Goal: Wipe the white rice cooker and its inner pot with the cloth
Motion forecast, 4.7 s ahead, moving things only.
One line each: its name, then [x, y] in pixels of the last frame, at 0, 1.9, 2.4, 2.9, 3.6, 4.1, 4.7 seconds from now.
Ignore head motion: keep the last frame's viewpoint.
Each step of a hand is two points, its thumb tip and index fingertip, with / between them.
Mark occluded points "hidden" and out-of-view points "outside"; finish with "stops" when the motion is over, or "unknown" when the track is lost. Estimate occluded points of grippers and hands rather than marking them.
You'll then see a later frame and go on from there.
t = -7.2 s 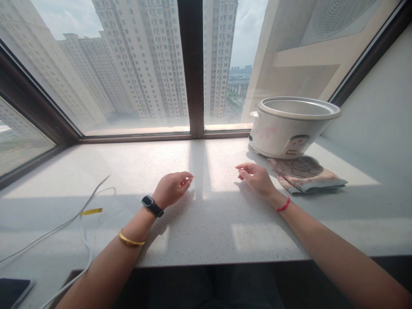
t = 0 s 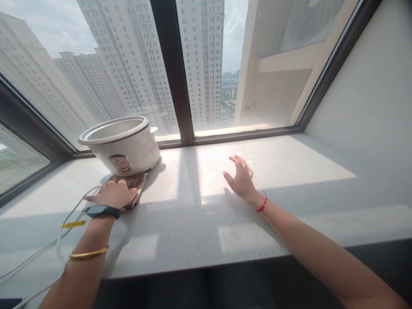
left hand: [143, 179]/[136, 178] [181, 183]/[181, 179] [181, 183]/[181, 179] [181, 183]/[180, 178] [181, 183]/[182, 179] stops

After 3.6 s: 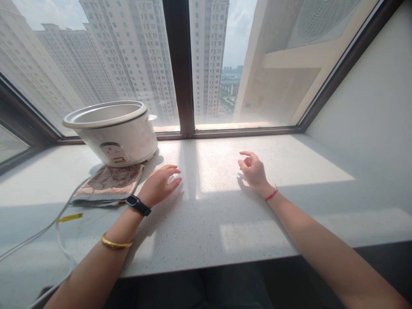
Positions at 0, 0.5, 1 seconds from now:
right hand: [240, 161]/[239, 155] [236, 164]/[233, 159] [236, 164]/[232, 164]

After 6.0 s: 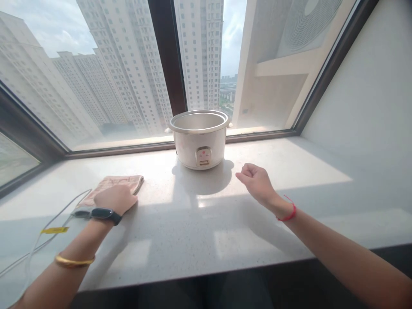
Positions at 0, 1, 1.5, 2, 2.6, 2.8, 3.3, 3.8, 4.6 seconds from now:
metal inner pot: [199, 123] [199, 115] [199, 111] [147, 149] [189, 187] [198, 188] [193, 199] stops
pink patterned cloth: [113, 191] [237, 191] [233, 194] [251, 190] [193, 190] [193, 202] [191, 224] [196, 229] [194, 228]
right hand: [234, 176]/[246, 178] [243, 185]/[241, 178] [240, 191]/[238, 184] [257, 189]/[251, 180] [183, 221]/[182, 192] [177, 222]/[177, 208] [186, 280]/[180, 224] [206, 266]/[187, 231] [193, 264]/[196, 241]

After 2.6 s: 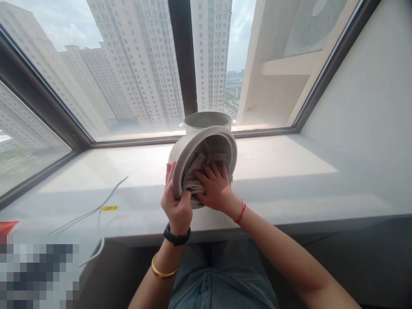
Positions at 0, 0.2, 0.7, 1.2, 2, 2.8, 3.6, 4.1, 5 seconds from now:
metal inner pot: [203, 166] [209, 166] [205, 174] [206, 175] [206, 176] [206, 175] [206, 175] [210, 176] [218, 178]
pink patterned cloth: [203, 172] [203, 180] [202, 195] [206, 199] [204, 198] [206, 199] [218, 168] [200, 165] [206, 156]
left hand: [187, 190]/[177, 165] [192, 190]/[190, 169] [182, 182]/[181, 164] [186, 172]/[177, 156] [185, 175]/[173, 162] unknown
right hand: [196, 193]/[194, 173] [192, 192]/[190, 185] [200, 227]/[193, 195] [214, 221]/[198, 200] [204, 219]/[206, 207] [214, 219]/[210, 208] [217, 188]/[214, 175] [197, 180]/[189, 166] [208, 147]/[226, 134]

